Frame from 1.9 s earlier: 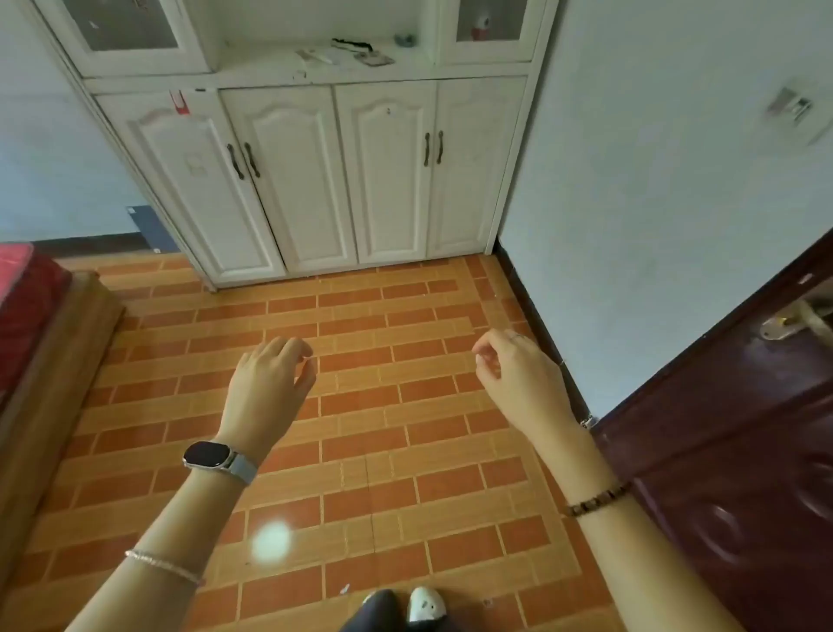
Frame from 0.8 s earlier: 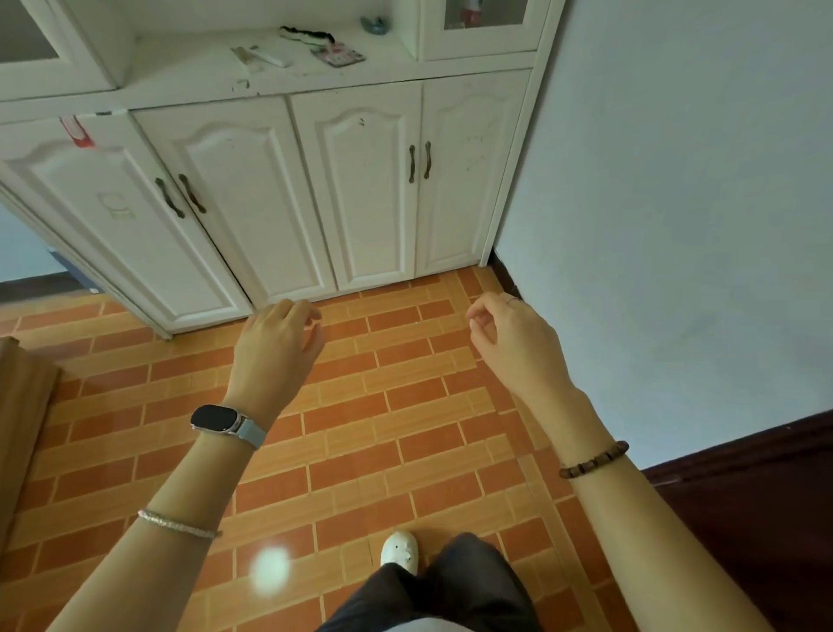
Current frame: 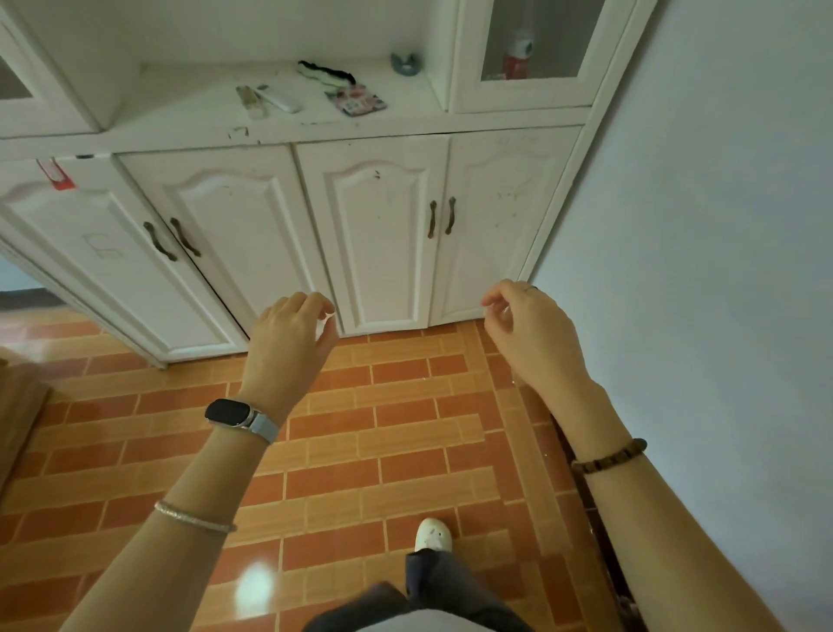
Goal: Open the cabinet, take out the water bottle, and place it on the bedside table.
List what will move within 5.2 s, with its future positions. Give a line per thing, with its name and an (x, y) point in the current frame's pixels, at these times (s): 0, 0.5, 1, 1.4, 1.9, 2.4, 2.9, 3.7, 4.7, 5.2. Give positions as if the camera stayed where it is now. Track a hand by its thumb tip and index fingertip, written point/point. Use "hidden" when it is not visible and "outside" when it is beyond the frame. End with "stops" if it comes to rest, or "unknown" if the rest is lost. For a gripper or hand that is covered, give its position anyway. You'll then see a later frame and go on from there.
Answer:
white glass-paneled cabinet door: (540, 47) (540, 47) (540, 47) (540, 47) (540, 47) (540, 47) outside outside outside outside
left hand: (328, 318)/(326, 312) (372, 220)/(371, 218) (381, 119)/(381, 116) (411, 64)/(410, 64) outside outside outside outside outside outside
right hand: (492, 306)/(486, 301) (499, 221)/(494, 217) (486, 127)/(484, 125) (501, 67)/(500, 65) outside outside outside outside outside outside

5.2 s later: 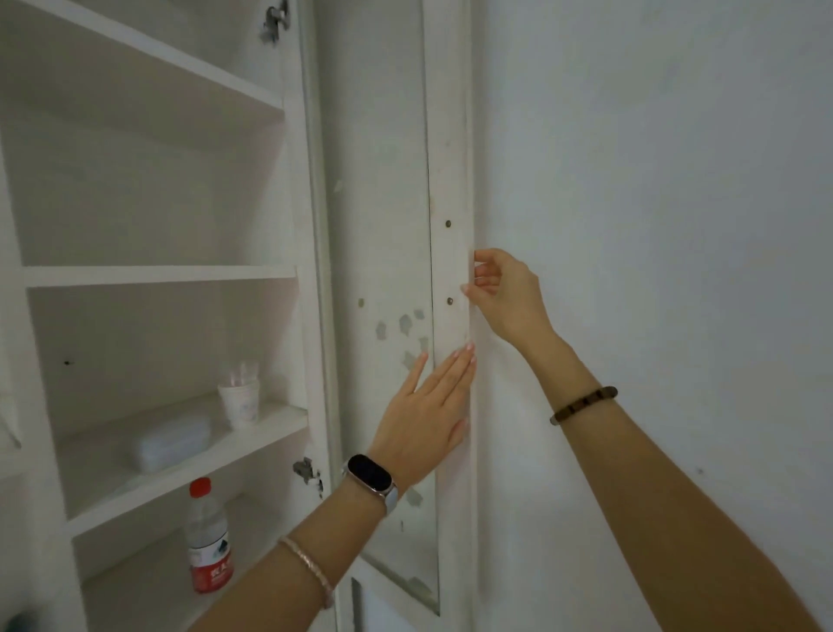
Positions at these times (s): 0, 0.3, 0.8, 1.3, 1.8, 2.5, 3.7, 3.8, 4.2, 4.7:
white glass-paneled cabinet door: (391, 280) (397, 281) (400, 293) (385, 425) (385, 425) (385, 425) (385, 425) (385, 425) (385, 425) hidden
clear water bottle with red cap: (207, 537) (207, 537) (207, 537) (207, 537) (207, 537) (200, 534) (203, 563) (198, 577) outside hidden
left hand: (463, 410)/(467, 356) (478, 403)/(480, 351) (461, 401)/(471, 354) (280, 482)/(280, 467) (177, 594)/(176, 589) (197, 594)/(188, 553) outside/(183, 604) outside/(175, 627) outside unknown
right hand: (465, 284)/(469, 259) (478, 284)/(482, 259) (479, 284)/(486, 249) (362, 396)/(360, 382) (275, 501)/(278, 500) (186, 525)/(210, 504) (174, 546)/(200, 537) (166, 561)/(193, 552) outside unknown

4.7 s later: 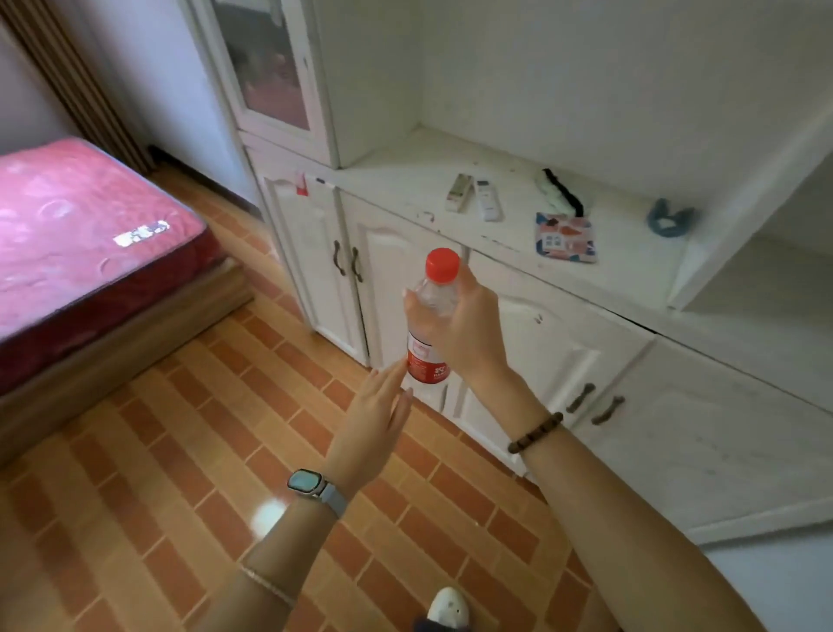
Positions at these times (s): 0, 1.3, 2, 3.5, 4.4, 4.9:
clear water bottle with red cap: (433, 318) outside outside outside outside outside
left hand: (412, 387)/(409, 349) outside outside outside outside outside
right hand: (403, 289)/(429, 278) outside outside outside outside outside

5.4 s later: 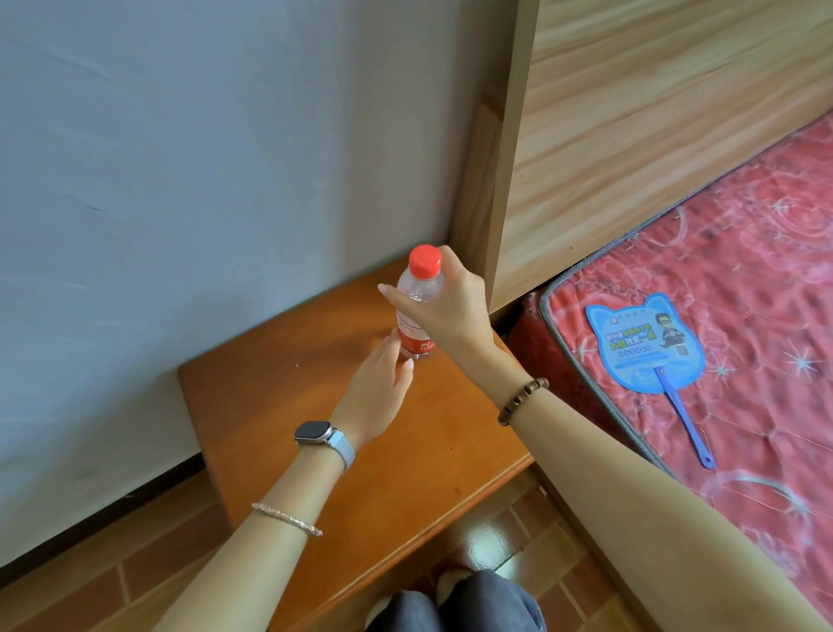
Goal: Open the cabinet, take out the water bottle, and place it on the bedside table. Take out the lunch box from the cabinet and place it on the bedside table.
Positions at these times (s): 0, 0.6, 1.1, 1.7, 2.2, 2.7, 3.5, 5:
clear water bottle with red cap: (419, 304) (417, 309) (409, 264) (411, 266) (411, 266) (411, 266) (411, 266) hidden
left hand: (410, 357)/(414, 327) (416, 377)/(402, 329) unknown
right hand: (381, 283)/(417, 266) (422, 352)/(432, 309) (406, 316)/(427, 280) (453, 314)/(453, 283) (641, 295)/(619, 275) outside unknown

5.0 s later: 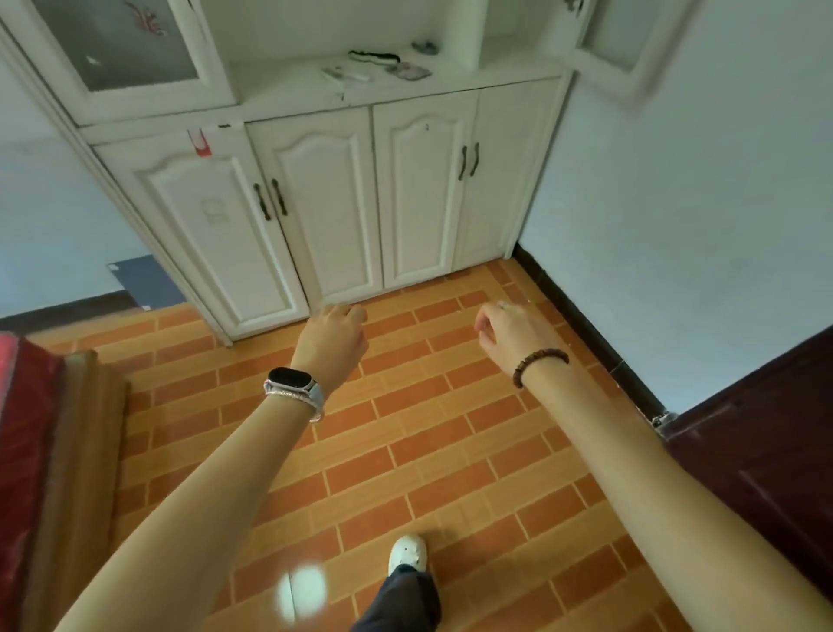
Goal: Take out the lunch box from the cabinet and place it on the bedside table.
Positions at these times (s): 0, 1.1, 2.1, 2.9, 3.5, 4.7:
left hand: (359, 327)/(361, 316) (487, 152)/(486, 149) (503, 70)/(503, 70) outside outside outside
right hand: (483, 327)/(478, 326) (570, 160)/(563, 160) (557, 73)/(553, 75) outside outside outside

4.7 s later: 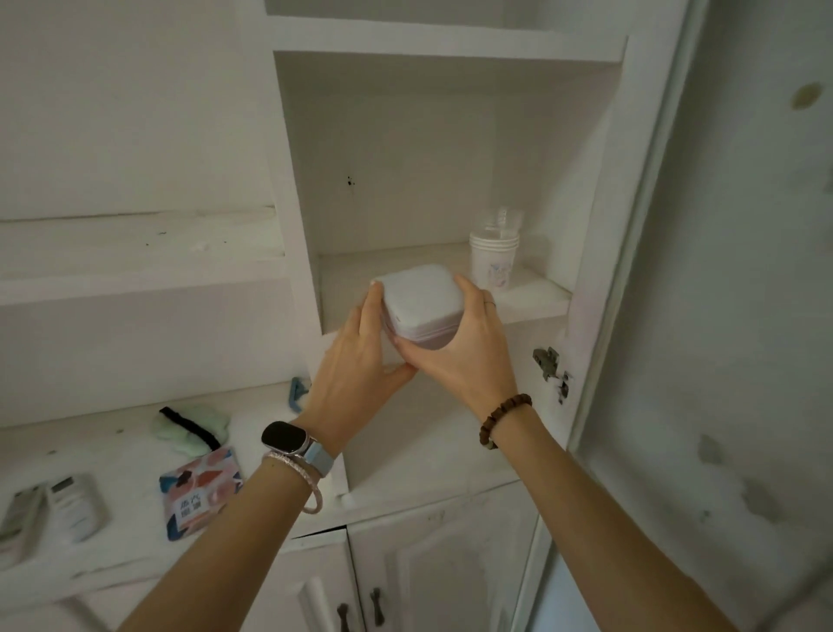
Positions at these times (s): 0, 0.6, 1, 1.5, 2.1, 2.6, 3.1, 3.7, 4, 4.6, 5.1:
pale square lunch box: (422, 305) (386, 403) (267, 568) outside hidden hidden hidden hidden hidden hidden hidden
left hand: (423, 357)/(378, 280) (399, 474)/(337, 389) outside/(179, 576) outside unknown
right hand: (390, 337)/(454, 270) (422, 403)/(409, 392) (281, 570)/(279, 569) outside unknown

